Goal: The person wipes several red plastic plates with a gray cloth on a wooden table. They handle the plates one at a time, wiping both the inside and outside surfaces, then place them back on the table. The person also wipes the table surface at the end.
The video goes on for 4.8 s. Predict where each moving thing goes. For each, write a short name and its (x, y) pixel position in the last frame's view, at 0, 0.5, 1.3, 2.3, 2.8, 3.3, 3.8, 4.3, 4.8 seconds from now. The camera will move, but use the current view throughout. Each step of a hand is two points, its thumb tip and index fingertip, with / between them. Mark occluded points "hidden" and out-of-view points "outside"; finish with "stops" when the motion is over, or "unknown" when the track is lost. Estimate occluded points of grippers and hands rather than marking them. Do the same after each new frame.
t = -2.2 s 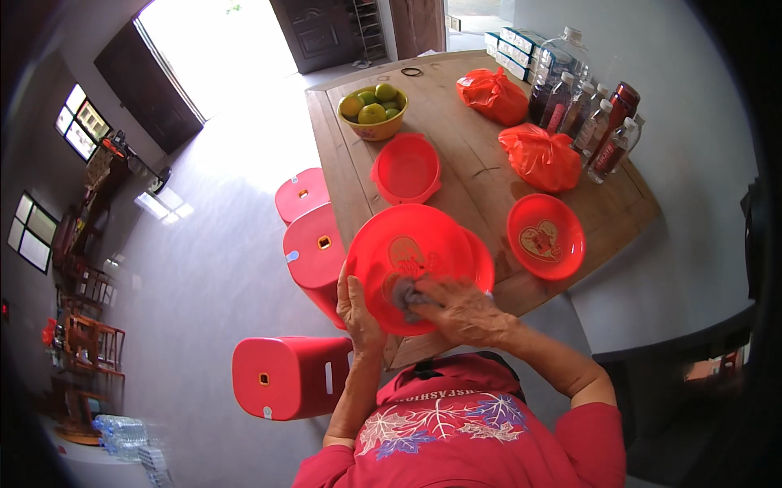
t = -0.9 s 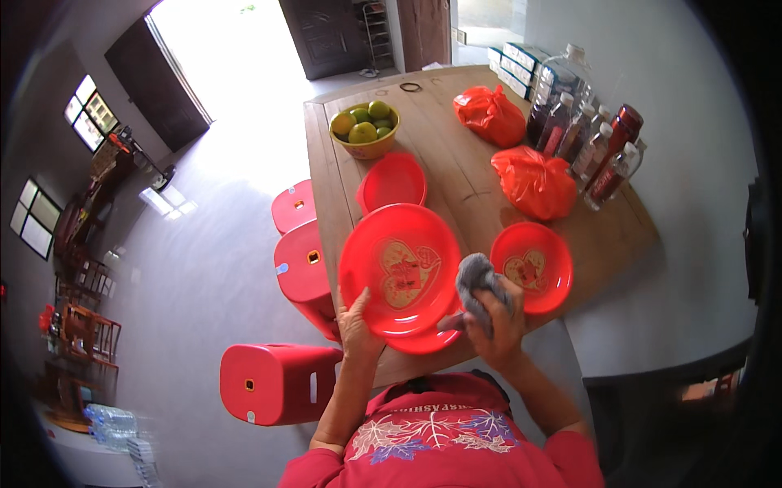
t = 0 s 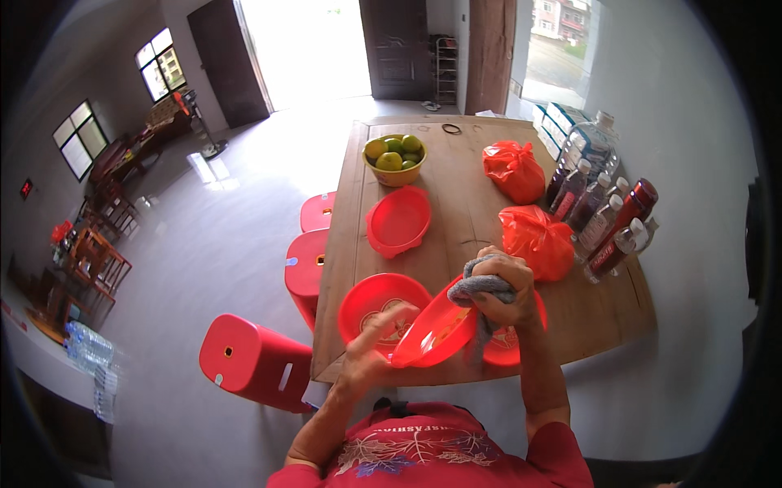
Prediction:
gray cloth: (479, 287) (399, 294) (422, 267) (353, 305) (440, 291) (420, 275) (361, 319) (433, 278) (454, 387)
red plastic plate with gold heart: (439, 325) (399, 304) (384, 313) (388, 290) (387, 290) (382, 308) (383, 284) (393, 303) (480, 291)
left hand: (414, 357)/(411, 310) (412, 346)/(406, 324) (377, 356)/(372, 331) (322, 301)/(358, 291) (333, 302)/(357, 284) (328, 319)/(350, 318) (324, 306)/(352, 290) (343, 308)/(373, 299) (462, 324)/(466, 316)
right hand: (468, 301)/(472, 283) (398, 321)/(401, 304) (423, 269)/(421, 253) (360, 342)/(354, 333) (432, 310)/(439, 294) (415, 268)/(414, 245) (366, 350)/(362, 331) (439, 273)/(441, 254) (462, 377)/(467, 354)

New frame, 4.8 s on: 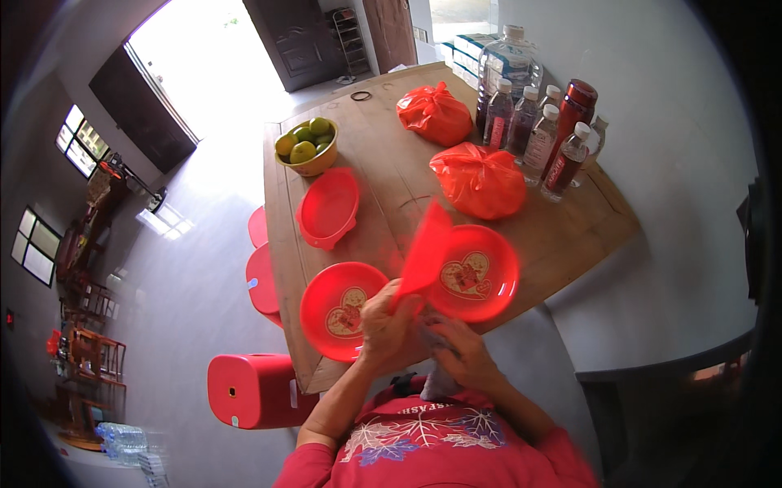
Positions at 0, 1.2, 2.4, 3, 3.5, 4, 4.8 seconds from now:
gray cloth: (437, 360) (448, 345) (353, 297) (343, 268) (308, 241) (280, 313) (280, 314)
red plastic plate with gold heart: (424, 256) (465, 273) stops
red plastic plate with gold heart: (343, 311) (343, 311) (331, 309) (331, 313) (298, 312) (299, 312) (300, 324)
left hand: (417, 297)/(419, 286) (315, 322)/(305, 317) (301, 298)/(300, 306) (303, 298)/(305, 286) (272, 305)/(274, 284) (261, 312)/(282, 294) (265, 324)/(277, 300)
right hand: (442, 347)/(438, 322) (453, 333)/(449, 319) (350, 330)/(347, 302) (339, 274)/(345, 255) (311, 266)/(307, 244) (292, 343)/(273, 323) (286, 342)/(272, 320)

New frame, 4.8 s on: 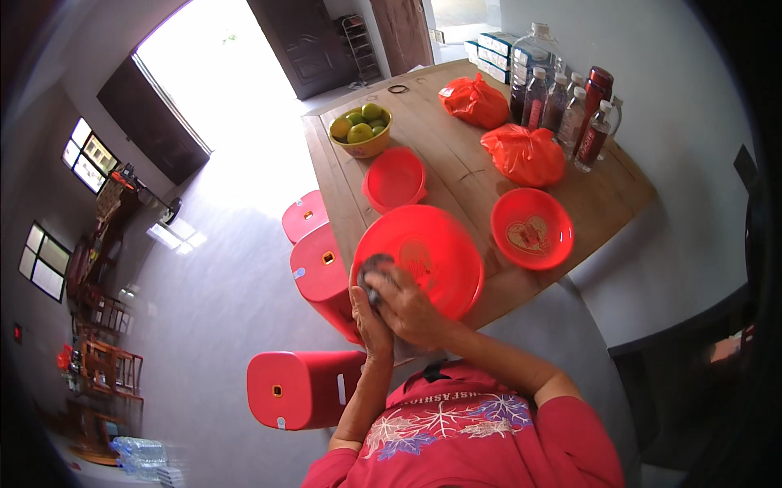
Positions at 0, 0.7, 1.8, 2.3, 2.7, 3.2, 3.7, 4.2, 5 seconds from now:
gray cloth: (374, 273) (399, 299) (402, 257) (420, 258) (376, 261) (400, 257) (380, 205) (419, 206) (433, 245)
red plastic plate with gold heart: (415, 268) (411, 268) (373, 236) (389, 260) (401, 254) (396, 259) (415, 276) (418, 278) (383, 263)
left hand: (355, 287)/(362, 265) (345, 278)/(350, 258) (355, 274)/(353, 254) (345, 279)/(348, 265) (348, 272)/(360, 256) (346, 276)/(354, 261) (378, 288)/(376, 269) (380, 291)/(377, 269) (359, 295)/(352, 274)
right hand: (379, 304)/(366, 280) (411, 334)/(400, 317) (405, 285)/(399, 277) (435, 272)/(421, 258) (381, 306)/(367, 277) (399, 296)/(387, 269) (389, 240)/(378, 213) (424, 237)/(413, 212) (419, 247)/(434, 218)

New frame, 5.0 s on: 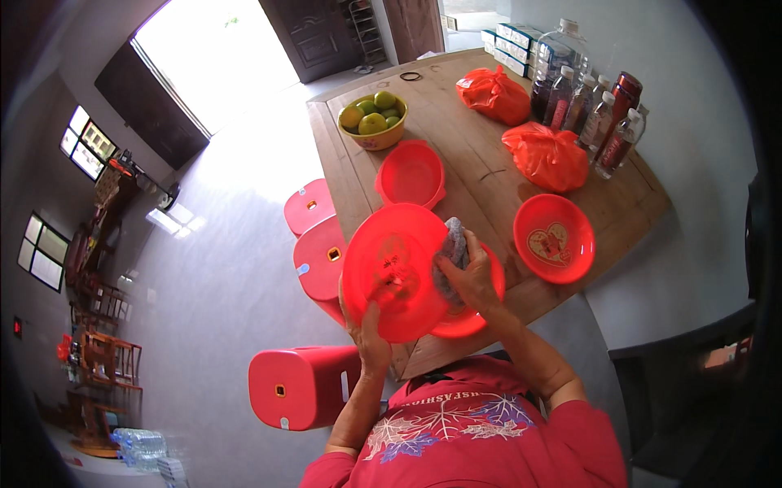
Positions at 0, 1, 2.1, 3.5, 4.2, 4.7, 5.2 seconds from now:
gray cloth: (452, 254) (374, 251) (402, 259) (607, 209) (588, 214) (542, 262) (547, 229)
red plastic plate with gold heart: (398, 272) (404, 268) (436, 282) (570, 257) (569, 255) (547, 241) (501, 259)
left hand: (373, 308)/(364, 283) (349, 281)/(360, 266) (379, 296)/(381, 276) (548, 272)/(538, 261) (578, 289)/(561, 266) (557, 292)/(542, 273) (505, 299)/(483, 281)
right hand: (437, 256)/(454, 224) (382, 291)/(370, 266) (402, 289)/(393, 269) (607, 226)/(601, 197) (584, 200)/(572, 188) (555, 277)/(550, 253) (545, 214)/(533, 196)

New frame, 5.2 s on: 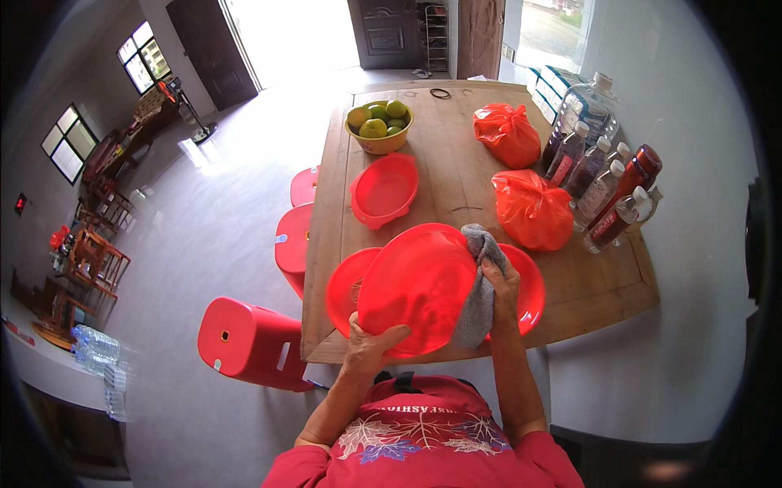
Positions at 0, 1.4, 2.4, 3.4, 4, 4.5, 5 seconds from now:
gray cloth: (480, 278) (421, 301) (334, 304) (377, 299) (451, 271) (465, 376) (542, 375)
red plastic plate with gold heart: (418, 289) (344, 259) (349, 273) (345, 271) (408, 292) (488, 262) (500, 288)
left hand: (405, 327)/(394, 303) (294, 267)/(326, 252) (288, 280)/(327, 276) (312, 277)/(341, 272) (395, 318)/(399, 309) (488, 304)/(489, 286) (507, 331)/(514, 315)
right hand: (482, 263)/(478, 242) (419, 298)/(425, 275) (333, 342)/(327, 331) (370, 324)/(375, 296) (458, 252)/(458, 227) (481, 350)/(477, 324) (558, 360)/(556, 339)

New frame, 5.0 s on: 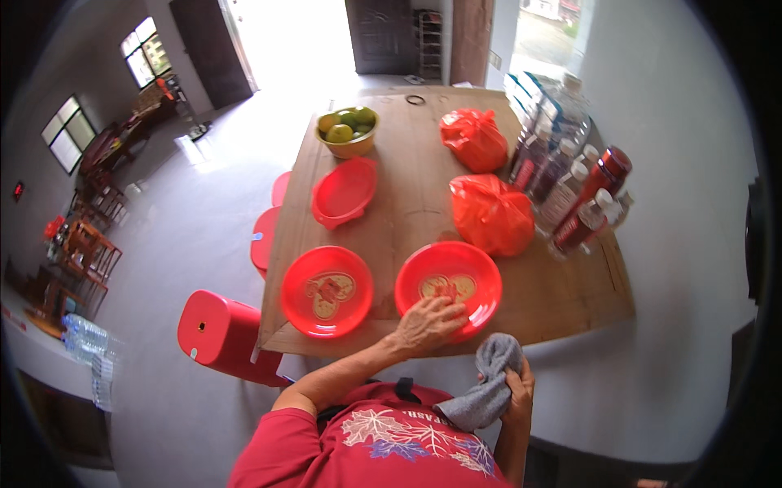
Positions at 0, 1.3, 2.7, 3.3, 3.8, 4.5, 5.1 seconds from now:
gray cloth: (489, 382) (338, 298) (350, 265) (308, 263) (330, 271) (319, 272) (336, 279)
red plastic plate with gold heart: (326, 292) (342, 299) (345, 302) (315, 312) (305, 277) (301, 274) (307, 280)
left hand: (456, 334)/(464, 318) (303, 283)/(303, 277) (310, 282)/(314, 272) (299, 284)/(307, 277) (276, 267)/(285, 264) (267, 266)/(278, 261) (271, 272)/(283, 263)
right hand: (507, 367)/(506, 346) (337, 318)/(331, 302) (342, 270)/(333, 245) (302, 277)/(288, 261) (326, 285)/(327, 260) (316, 287)/(319, 263) (336, 299)/(328, 277)

